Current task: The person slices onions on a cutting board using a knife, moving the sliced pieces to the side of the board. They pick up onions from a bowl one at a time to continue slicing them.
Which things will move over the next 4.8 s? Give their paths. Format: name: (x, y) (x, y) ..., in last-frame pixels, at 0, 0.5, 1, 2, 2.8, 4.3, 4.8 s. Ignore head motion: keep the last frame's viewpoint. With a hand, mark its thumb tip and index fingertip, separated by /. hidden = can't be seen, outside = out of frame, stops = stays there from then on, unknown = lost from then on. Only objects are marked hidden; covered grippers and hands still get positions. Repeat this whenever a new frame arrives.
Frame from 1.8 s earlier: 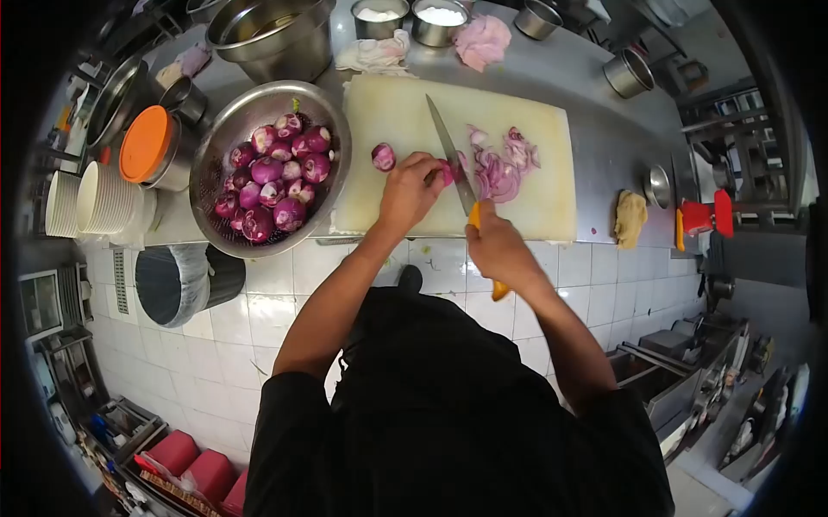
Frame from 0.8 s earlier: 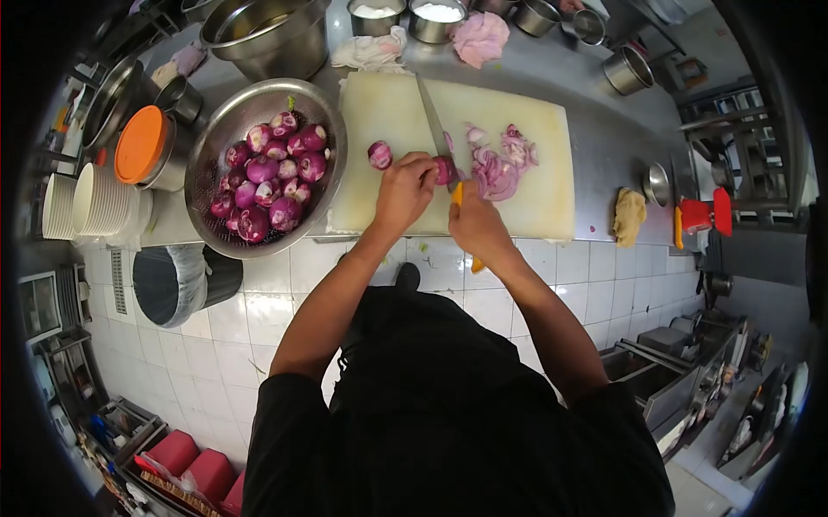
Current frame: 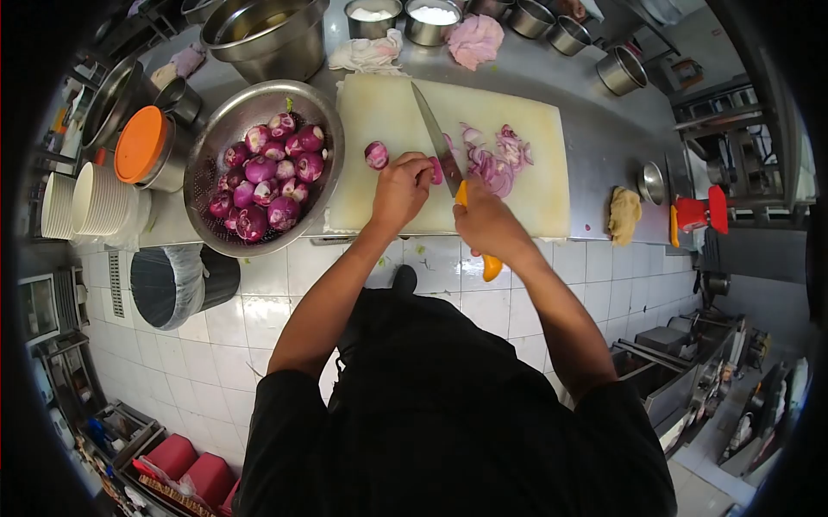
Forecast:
right hand: (457, 208)/(467, 200) (474, 199)/(483, 187) (469, 220)/(477, 208) (458, 220)/(471, 208) (453, 206)/(462, 197) (463, 224)/(472, 214) (459, 218)/(468, 211)

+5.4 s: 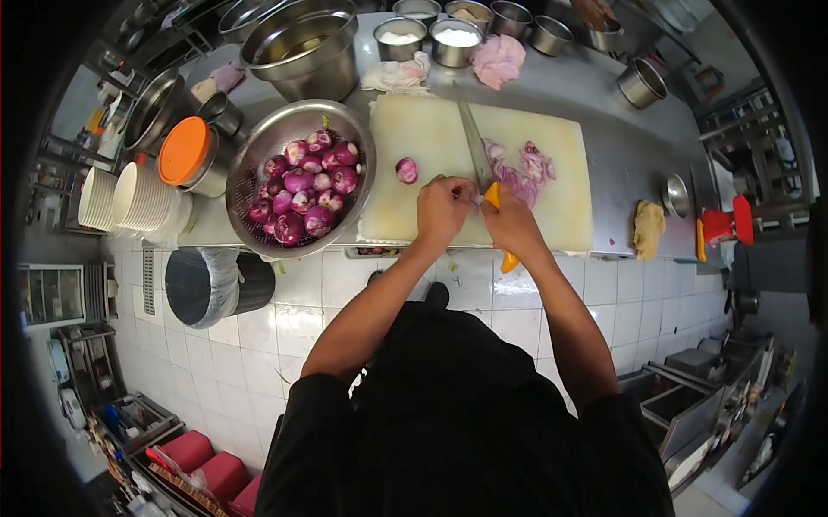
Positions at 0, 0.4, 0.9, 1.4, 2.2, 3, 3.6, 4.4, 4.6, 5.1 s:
yellow-handled knife: (485, 178) (471, 199) (483, 200) (490, 218) (471, 197) (475, 198) (466, 193) (466, 185) (476, 185) (474, 198)
small red onion half with white end: (406, 171) (419, 175) (435, 181) (456, 188) (456, 189) (454, 190) (454, 190) (449, 193) (452, 193) (459, 195)
left hand: (468, 189)/(466, 185) (426, 177)/(418, 157) (436, 187)/(436, 173) (460, 193)/(458, 181) (452, 186)/(451, 180) (449, 186)/(449, 182) (447, 186)/(449, 181) (447, 185)/(449, 181) (450, 190)/(459, 181) (457, 190)/(455, 192)
right hand: (485, 203)/(496, 196) (477, 227)/(486, 215) (489, 224)/(498, 213) (493, 241)/(506, 238) (471, 222)/(484, 215) (476, 220)/(486, 215) (468, 220)/(478, 211) (470, 210)/(478, 201) (484, 210)/(491, 198) (481, 224)/(490, 216)

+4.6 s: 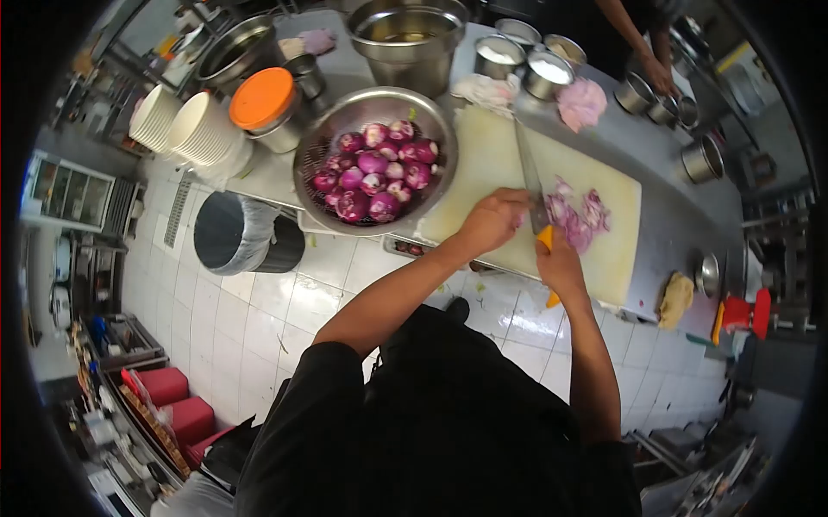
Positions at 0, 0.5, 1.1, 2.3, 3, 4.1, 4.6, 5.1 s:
yellow-handled knife: (540, 217) (536, 229) (537, 240) (537, 233) (540, 206) (557, 237) (576, 241) (533, 227)
large peeled red onion: (383, 207) (383, 207) (383, 207) (383, 207) (383, 207) (394, 199) (498, 204) (505, 202)
left hand: (516, 215)/(526, 209) (521, 216)/(518, 218) (521, 212)/(520, 217) (519, 215)/(519, 218) (524, 217)/(525, 214) (377, 213)/(402, 192) (501, 226)/(508, 189) (502, 200)/(502, 190)
right hand: (541, 242)/(549, 233) (537, 254)/(545, 250) (534, 270)/(545, 264) (535, 260)/(546, 256) (539, 228)/(547, 224) (553, 259)/(563, 251) (571, 259)/(580, 254) (531, 253)/(544, 246)

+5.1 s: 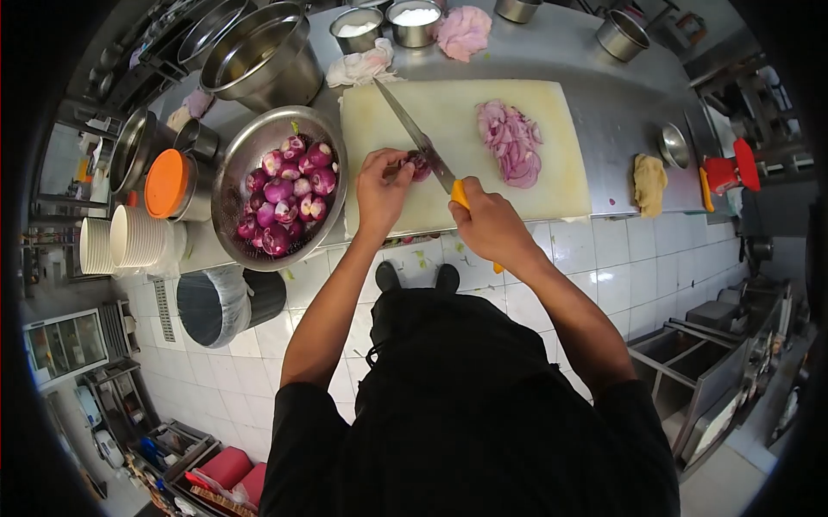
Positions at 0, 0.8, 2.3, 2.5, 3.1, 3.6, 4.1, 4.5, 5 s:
yellow-handled knife: (446, 178) (433, 174) (494, 181) (486, 191) (497, 183) (478, 195) (469, 181) (463, 174) (454, 159)
large peeled red onion: (414, 165) (415, 165) (427, 159) (428, 165) (431, 182) (441, 169) stops
left hand: (408, 166)/(403, 156) (420, 175)/(406, 156) (420, 154)/(422, 131) (426, 169)/(432, 155) (434, 196)/(432, 182) (439, 175)/(436, 163) stops
right hand: (455, 206)/(468, 192) (440, 201)/(452, 187) (491, 206)/(499, 209) (486, 216)/(494, 219) (496, 207)/(508, 200) (484, 220)/(498, 214) (470, 205)/(483, 196) (464, 196)/(479, 189) (460, 183)/(471, 176)

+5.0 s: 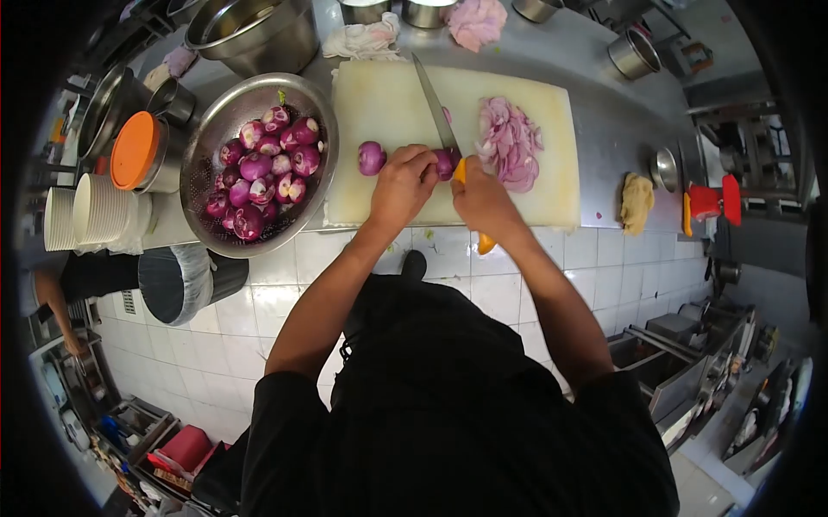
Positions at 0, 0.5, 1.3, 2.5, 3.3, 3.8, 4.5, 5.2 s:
yellow-handled knife: (453, 154) (469, 185) (475, 149) (451, 158) (464, 178) (462, 174) (465, 185) (459, 155)
large peeled red onion: (441, 164) (442, 165) (466, 160) hidden (441, 167) stops
left hand: (431, 168)/(432, 156) (438, 162)/(435, 155) (449, 166)/(460, 155) (431, 159)/(429, 155) (434, 159)/(431, 155) (434, 158)/(433, 156) (434, 159)/(432, 157) (338, 253)/(336, 253)
right hand: (456, 180)/(468, 173) (475, 218)/(485, 211) (483, 172)/(491, 162) (457, 185)/(469, 174) (469, 208)/(478, 199) (466, 200)/(476, 195) (473, 218)/(482, 209) (465, 175)/(471, 170)

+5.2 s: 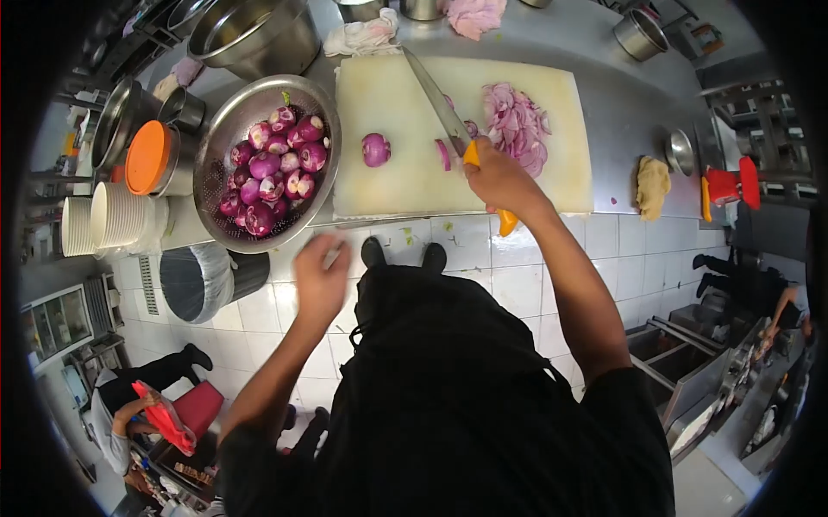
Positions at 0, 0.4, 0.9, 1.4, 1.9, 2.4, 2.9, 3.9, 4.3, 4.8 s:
yellow-handled knife: (462, 142) (467, 153) (471, 170) (469, 171) (467, 181) (454, 164) (465, 179) (466, 137) (472, 174) (479, 193)
purple onion half: (375, 150) (375, 150) (375, 150) (375, 150) (375, 150) (375, 150) (375, 150) (375, 150) (402, 149) (432, 149)
left hand: (345, 245)/(344, 245) (333, 402)/(336, 409) (329, 404)/(329, 404) (421, 155)/(416, 151) (437, 149)/(437, 145) (438, 150)/(436, 147) (437, 150)/(436, 146) (424, 173)/(421, 155) (405, 161)/(399, 136) (434, 154)/(431, 140)
right hand: (469, 162)/(475, 157) (477, 175)/(481, 167) (484, 197)/(491, 188) (481, 198)/(492, 186) (474, 208)/(486, 201) (459, 193)/(470, 185) (476, 205)/(487, 199) (469, 162)/(479, 149) (474, 199)/(486, 190) (483, 218)/(496, 216)

